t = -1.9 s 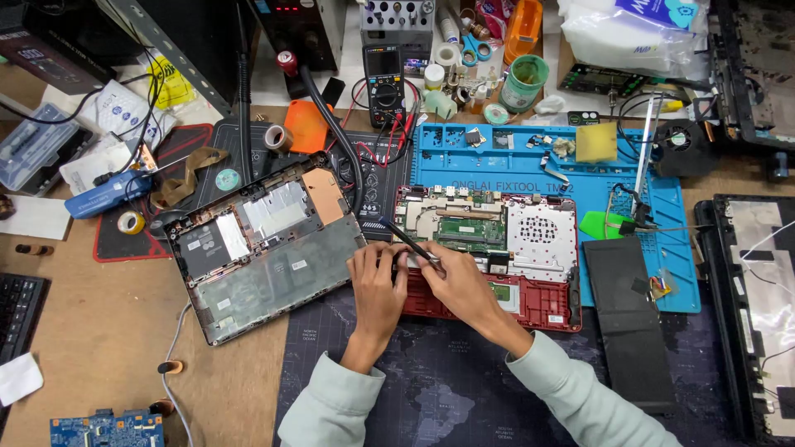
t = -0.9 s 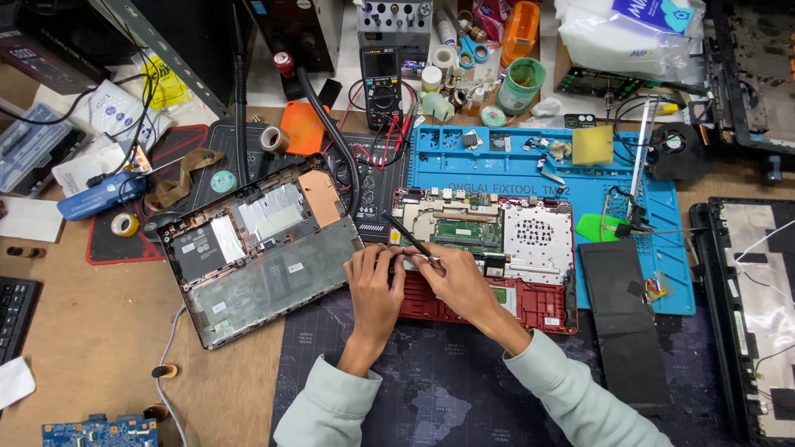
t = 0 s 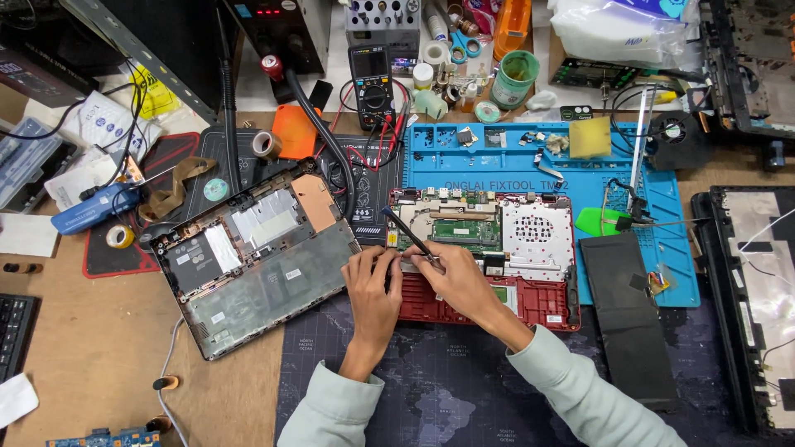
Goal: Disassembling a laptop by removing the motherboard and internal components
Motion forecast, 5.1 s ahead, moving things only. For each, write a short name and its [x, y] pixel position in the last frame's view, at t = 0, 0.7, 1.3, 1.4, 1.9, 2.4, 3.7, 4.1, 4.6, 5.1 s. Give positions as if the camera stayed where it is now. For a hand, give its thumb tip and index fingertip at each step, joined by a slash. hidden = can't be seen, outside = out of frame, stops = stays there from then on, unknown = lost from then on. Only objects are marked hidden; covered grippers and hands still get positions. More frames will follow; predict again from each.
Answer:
black precision screwdriver with blue cap: [414, 238] [424, 239] [520, 198] [512, 199] [543, 186] [537, 184] [526, 173] [519, 164] [537, 165] [485, 189]
left hand: [396, 259]/[399, 258] [396, 260]/[400, 259] [445, 249]/[449, 242] [471, 242]/[474, 228] [482, 235]/[482, 224] [486, 221]/[492, 210] [482, 232]/[490, 216] [483, 234]/[490, 217] [392, 218]/[400, 205] [383, 214]/[391, 203]
right hand: [416, 259]/[404, 259] [417, 259]/[408, 256] [501, 223]/[508, 226] [495, 227]/[504, 224] [531, 210]/[537, 210] [534, 200]/[532, 202] [527, 195]/[527, 187] [520, 185]/[524, 176] [534, 182]/[541, 177] [496, 202]/[492, 210]

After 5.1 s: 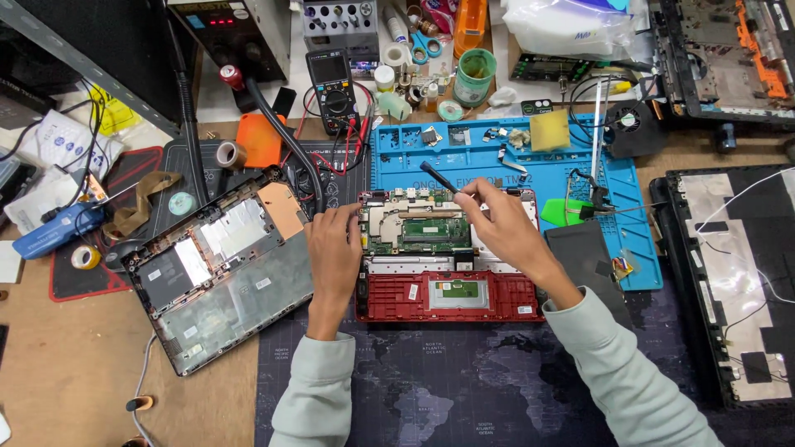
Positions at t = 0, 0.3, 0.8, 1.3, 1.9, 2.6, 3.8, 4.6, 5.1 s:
black precision screwdriver with blue cap: [451, 187] [437, 193] [407, 191] [397, 190] [411, 194] [423, 185] [460, 202] stops
left hand: [354, 218]/[362, 207] [353, 213]/[360, 204] [367, 206]/[366, 203] [367, 208]/[370, 203] [372, 210]/[373, 202] [370, 198]/[371, 200] [373, 184]/[397, 168] [376, 181]/[380, 172] [366, 174]/[370, 176]
right hand: [462, 200]/[459, 207] [436, 209]/[436, 210] [402, 204]/[401, 207] [388, 203]/[386, 208] [397, 202]/[385, 202] [408, 195]/[390, 195] [452, 224]/[448, 204] stops

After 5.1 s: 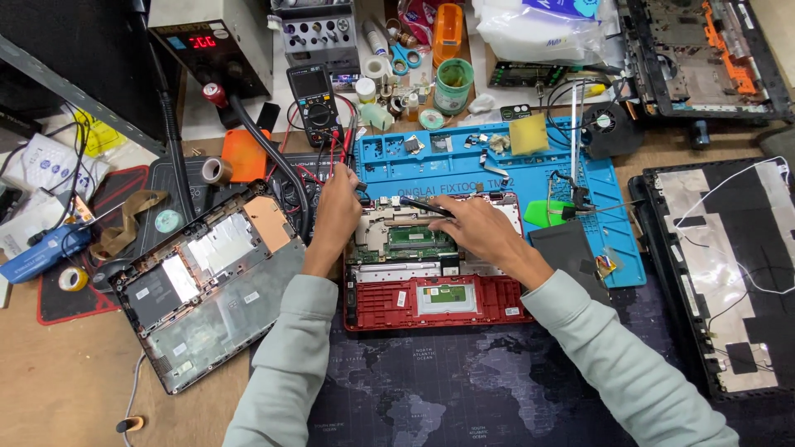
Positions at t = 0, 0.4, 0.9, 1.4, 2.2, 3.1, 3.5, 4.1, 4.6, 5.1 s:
black precision screwdriver with blue cap: [440, 211] [428, 214] [477, 228] [593, 312] [576, 270] [474, 233] [471, 234] [484, 233] [516, 218] [576, 311]
beige metal heatsink plate: [385, 225] [381, 229] [426, 222] [566, 275] [571, 273] [578, 272] stops
green laptop motherboard: [405, 235] [405, 235] [405, 235] [405, 235] [405, 235] [401, 229] [401, 228] [399, 224] [412, 215] [489, 250]
left hand: [349, 185]/[354, 186] [349, 186]/[344, 185] [404, 221]/[408, 203] [557, 259]/[576, 249] [517, 243]/[528, 234] [333, 233]/[347, 217] [339, 242]/[353, 224] [340, 233]/[344, 211] [349, 226]/[352, 200] [442, 218]/[453, 199]
right hand: [437, 226]/[429, 207] [431, 222]/[429, 204] [483, 246]/[488, 219] [579, 326]/[604, 323] [575, 279]/[569, 275] [459, 240]/[448, 227] [457, 244]/[444, 226] [464, 236]/[448, 223] [491, 220]/[476, 210] [555, 303]/[534, 280]

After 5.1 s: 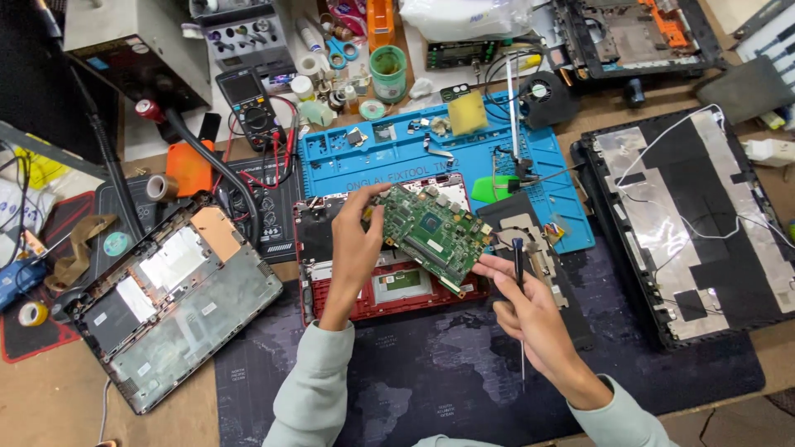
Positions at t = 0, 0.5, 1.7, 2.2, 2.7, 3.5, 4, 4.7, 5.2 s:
black precision screwdriver with blue cap: [519, 279] [586, 320] [493, 266] [455, 270] [458, 267] [484, 133] [469, 127] [470, 128] [463, 129]
green laptop motherboard: [430, 231] [528, 239] [511, 239] stops
left hand: [382, 205]/[391, 185] [482, 197]/[511, 178] [408, 200]/[421, 181] [320, 199]/[319, 200] [295, 186]/[307, 188] [400, 201]/[406, 197] [442, 193]/[443, 182] stops
right hand: [498, 274]/[479, 255] [566, 310]/[549, 288] [491, 255]/[471, 254] [455, 259]/[436, 259] [457, 254]/[444, 255] [485, 133]/[516, 96] [470, 132]/[485, 102] [471, 132]/[486, 101] [458, 124]/[473, 109]

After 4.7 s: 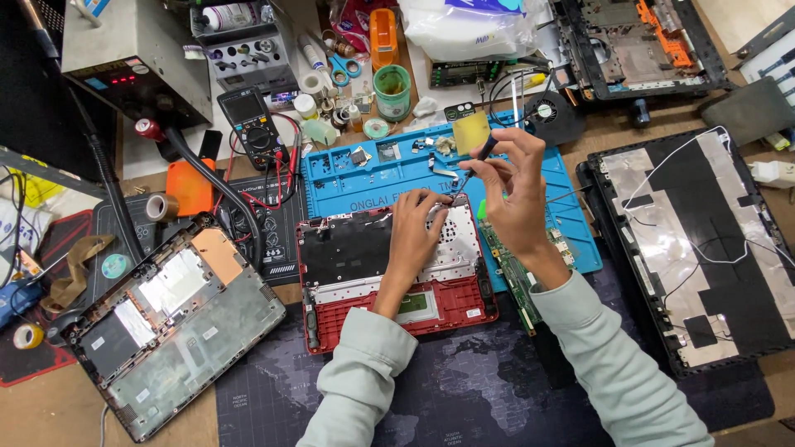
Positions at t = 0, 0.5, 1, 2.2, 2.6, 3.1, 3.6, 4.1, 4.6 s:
black precision screwdriver with blue cap: [479, 156] [472, 157] [470, 158] [476, 167] [477, 164] [503, 157] [545, 168] [541, 172] [522, 170]
left hand: [446, 213]/[450, 205] [446, 214]/[450, 204] [447, 213]/[450, 204] [447, 213]/[446, 204] [448, 213]/[448, 204] [444, 209]/[446, 201] [447, 209]/[444, 194] [442, 204]/[442, 199] [409, 206]/[407, 202]
right hand: [480, 160]/[496, 131] [467, 152]/[482, 137] [470, 147]/[477, 137] [476, 164]/[493, 145] [473, 163]/[487, 142] [507, 157]/[531, 127] [555, 165]/[595, 150] [549, 167]/[589, 155] [533, 164]/[575, 151]

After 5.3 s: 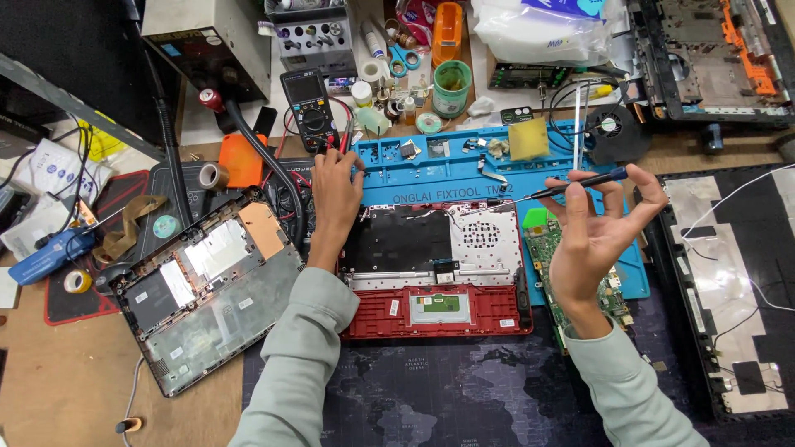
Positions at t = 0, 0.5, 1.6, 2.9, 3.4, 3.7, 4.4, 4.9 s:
black precision screwdriver with blue cap: [571, 186] [567, 189] [335, 184] [319, 179] [318, 183] [319, 182] [323, 198] [387, 167]
left hand: [358, 173]/[360, 168] [349, 175]/[360, 172] [342, 220]/[347, 214] [353, 220]/[352, 216] [350, 220]/[351, 213] [351, 221]/[351, 215] [349, 221]/[350, 216] [338, 214]/[343, 208]
right hand: [577, 183]/[624, 173] [572, 188]/[619, 178] [340, 180]/[339, 153] [317, 171]/[319, 154] [318, 177]/[317, 161] [318, 177]/[317, 162] [322, 189]/[321, 175] [396, 155]/[423, 130]

